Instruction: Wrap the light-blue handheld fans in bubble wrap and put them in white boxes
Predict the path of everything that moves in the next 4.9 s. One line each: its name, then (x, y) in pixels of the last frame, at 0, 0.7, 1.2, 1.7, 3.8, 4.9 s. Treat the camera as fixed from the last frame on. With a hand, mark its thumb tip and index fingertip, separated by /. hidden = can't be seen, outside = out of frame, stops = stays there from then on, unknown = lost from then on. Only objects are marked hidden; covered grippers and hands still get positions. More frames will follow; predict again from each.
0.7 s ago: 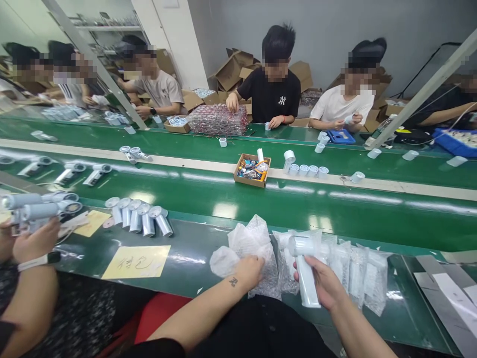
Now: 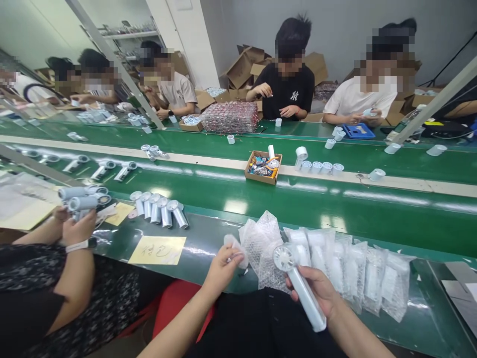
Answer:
light-blue handheld fan: (298, 283) (303, 281) (304, 292) (302, 292) (332, 250) (332, 250)
light-blue handheld fan: (178, 214) (178, 214) (178, 214) (178, 214) hidden (344, 311)
bubble wrap bag: (235, 251) (270, 253) (268, 237) (270, 232) (332, 250) (332, 250)
bubble wrap bag: hidden hidden hidden hidden (269, 262) (300, 260)
left hand: (243, 258)/(244, 260) (282, 268)/(272, 247) (276, 258)/(274, 262) (274, 259)/(281, 263) unknown
right hand: (294, 270)/(286, 274) (305, 266)/(289, 263) (307, 287)/(289, 259) (291, 277)/(290, 262) (298, 234)/(297, 236) (322, 293)/(315, 282)

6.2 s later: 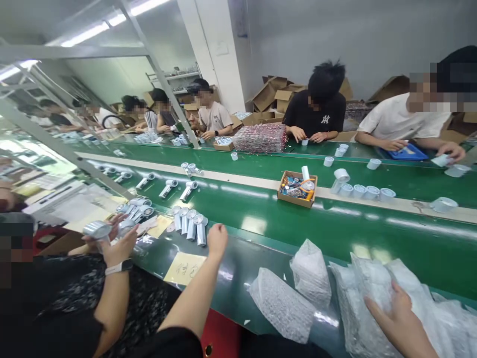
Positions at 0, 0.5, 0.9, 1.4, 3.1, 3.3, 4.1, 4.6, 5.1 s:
light-blue handheld fan: (201, 230) (277, 256) (362, 312) outside (454, 318) (465, 319) stops
light-blue handheld fan: hidden hidden (237, 275) (237, 275) (239, 269) (266, 274) (434, 314) (433, 349) outside
bubble wrap bag: (375, 288) (384, 297) stops
bubble wrap bag: (282, 306) (282, 306) (282, 289) (326, 301) (454, 318) (469, 321) stops
bubble wrap bag: (311, 272) (311, 272) (311, 272) (311, 272) (311, 272) (311, 272) (338, 258) (365, 322) (360, 286)
left hand: (238, 223)/(235, 225) (271, 257)/(275, 272) (301, 323)/(302, 322) (323, 299)/(325, 308) (243, 277)/(236, 283) (265, 274)/(261, 292) (348, 269)/(352, 275) (372, 316)/(353, 310) (372, 327)/(385, 333)
right hand: (368, 293)/(395, 283) (312, 266)/(307, 267) (358, 299)/(352, 287) (369, 346)/(356, 330) (454, 318)/(465, 314) (426, 299)/(420, 297) (420, 301)/(389, 307) (421, 335)/(386, 321) (402, 347)/(374, 317)

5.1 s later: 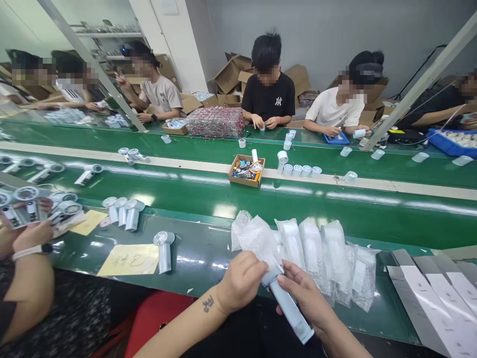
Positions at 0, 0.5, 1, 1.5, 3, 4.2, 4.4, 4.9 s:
light-blue handheld fan: (287, 298) (285, 289) (295, 319) (325, 240) (338, 222) stops
light-blue handheld fan: (164, 250) (164, 250) (164, 250) (163, 251) (309, 238) (338, 349) outside (447, 299)
bubble wrap bag: (259, 242) (268, 246) (284, 306) (325, 240) (338, 222) stops
bubble wrap bag: (239, 231) (239, 231) (239, 231) (239, 231) (280, 218) (303, 266) (333, 307) (440, 293)
left hand: (261, 268)/(269, 269) (268, 286)/(274, 289) (293, 310)/(311, 323) (166, 249)/(156, 262) (285, 221)/(290, 223) (337, 319)/(337, 330) (347, 332)/(345, 336) (426, 339)/(414, 274)
right hand: (276, 275)/(273, 262) (282, 269)/(283, 266) (318, 275)/(306, 281) (327, 239)/(332, 231) (311, 234)/(293, 222) (332, 312)/(330, 325) (365, 352)/outside outside/(464, 337)

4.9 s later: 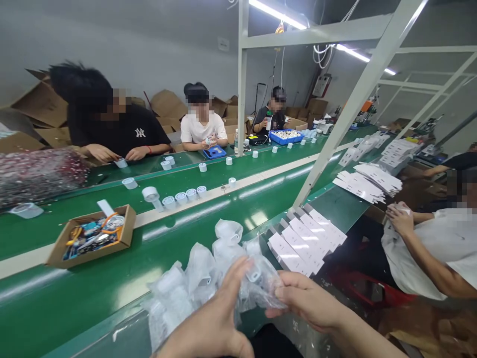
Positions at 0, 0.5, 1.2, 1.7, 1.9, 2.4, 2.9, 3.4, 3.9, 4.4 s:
light-blue handheld fan: (229, 235) hidden hidden hidden hidden (244, 217) (245, 217) (271, 180) (274, 192) (278, 207)
light-blue handheld fan: (261, 281) (252, 215) (257, 176) (260, 180) (261, 182) (265, 178) (285, 173) stops
bubble wrap bag: (229, 235) hidden hidden hidden hidden (244, 217) (245, 217) (269, 180) (273, 192) (278, 207)
bubble wrap bag: (259, 278) (243, 223) (252, 183) (259, 184) (260, 185) (265, 179) (285, 173) stops
white box: (287, 257) (290, 262) (251, 196) (258, 184) (258, 186) (265, 179) (285, 172) stops
white box: (300, 248) (300, 248) (300, 248) (300, 248) (300, 248) (300, 248) (297, 251) (265, 218) (270, 212) (271, 211)
left hand: (258, 338)/(251, 269) (227, 219)/(221, 217) (245, 190)/(244, 189) (256, 192)/(254, 191) (256, 196)/(254, 195) (251, 253)/(243, 235) (246, 237)/(240, 231) (250, 200)/(245, 205) (254, 201)/(252, 207) (270, 232)/(271, 226)
right hand: (272, 295)/(274, 307) (277, 254)/(268, 240) (252, 206)/(251, 193) (254, 204)/(252, 191) (256, 206)/(254, 194) (267, 192)/(263, 182) (291, 246)/(281, 235) (271, 228)/(267, 214) (271, 224)/(268, 209) (277, 226)/(272, 209)

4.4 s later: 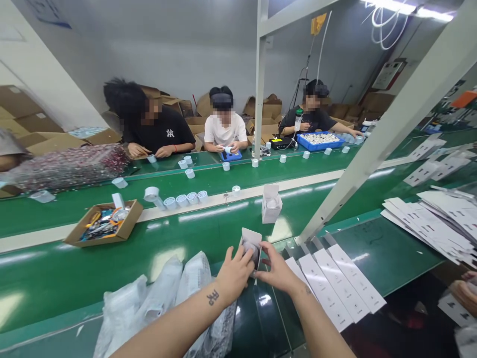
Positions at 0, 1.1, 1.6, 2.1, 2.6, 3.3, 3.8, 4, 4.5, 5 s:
light-blue handheld fan: (195, 281) (195, 281) (195, 281) (195, 281) (195, 281) (195, 281) (195, 281) (193, 278) (189, 269) (235, 287)
light-blue handheld fan: (250, 259) (227, 208) (242, 214) stops
bubble wrap bag: (195, 281) (195, 281) (195, 281) (195, 281) (195, 281) (195, 281) (195, 281) (193, 278) (189, 269) (235, 287)
bubble wrap bag: (250, 259) (227, 208) (242, 214) stops
bubble-wrapped fan: (224, 330) (224, 330) (226, 299) (229, 248) (247, 257) (246, 255) (188, 218) (185, 227) stops
white box: (250, 254) (227, 206) (241, 216) stops
white box: (298, 276) (260, 254) (259, 254) (244, 266) (255, 270) (246, 255) (188, 219) (183, 228) stops
white box: (325, 292) (325, 292) (325, 292) (325, 292) (325, 292) (313, 284) (272, 280) (241, 273) (230, 291) (230, 299)
left hand: (252, 277)/(256, 267) (237, 226)/(240, 223) (225, 336)/(236, 344) (223, 242)/(215, 230) (251, 254)/(250, 246) (236, 265)/(250, 265) (201, 229)/(205, 225) (191, 304)/(215, 278) (181, 258)/(188, 252) (228, 292)/(240, 282)
right hand: (261, 272)/(262, 243) (267, 267)/(273, 248) (266, 271)/(271, 250) (250, 278)/(253, 255) (250, 285)/(257, 261) (309, 278)/(302, 256) (276, 280)/(278, 260) (249, 285)/(258, 262) (236, 307)/(246, 276) (226, 309)/(239, 274)

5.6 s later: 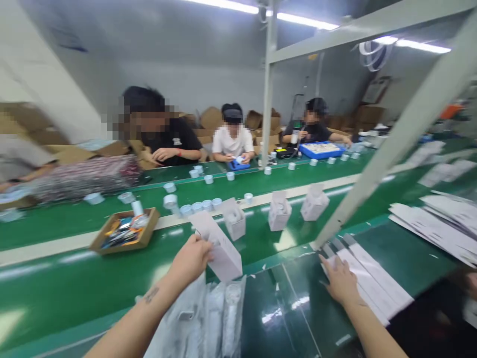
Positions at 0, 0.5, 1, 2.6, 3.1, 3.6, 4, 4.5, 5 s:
light-blue handheld fan: (189, 298) (189, 298) (180, 319) (233, 296) (172, 275) (128, 260) (128, 260) hidden hidden
light-blue handheld fan: (218, 249) (198, 247) (176, 246) stops
bubble wrap bag: (189, 298) (189, 298) (180, 319) (233, 296) (172, 275) (128, 260) (128, 260) hidden hidden
bubble wrap bag: (218, 249) (198, 247) (176, 246) stops
bubble-wrapped fan: (233, 316) (233, 316) (233, 316) (233, 316) (233, 316) (233, 316) (235, 318) (232, 273) (257, 296)
white box: (220, 251) (167, 240) (176, 248) stops
white box: (354, 288) (347, 289) (260, 286) (238, 285) (126, 264) (135, 254) stops
white box: (369, 283) (369, 283) (369, 283) hidden hidden hidden (282, 283) (258, 285) (255, 288)
left hand: (208, 255)/(207, 262) (171, 250)/(176, 248) (183, 300)/(197, 293) (229, 313)/(224, 304) (112, 280)/(117, 273) (198, 325)/(209, 323) outside (226, 277)/(219, 256) (264, 311)/(259, 292)
right hand: (331, 280)/(324, 257) (331, 277)/(326, 261) (262, 302)/(265, 279) unknown

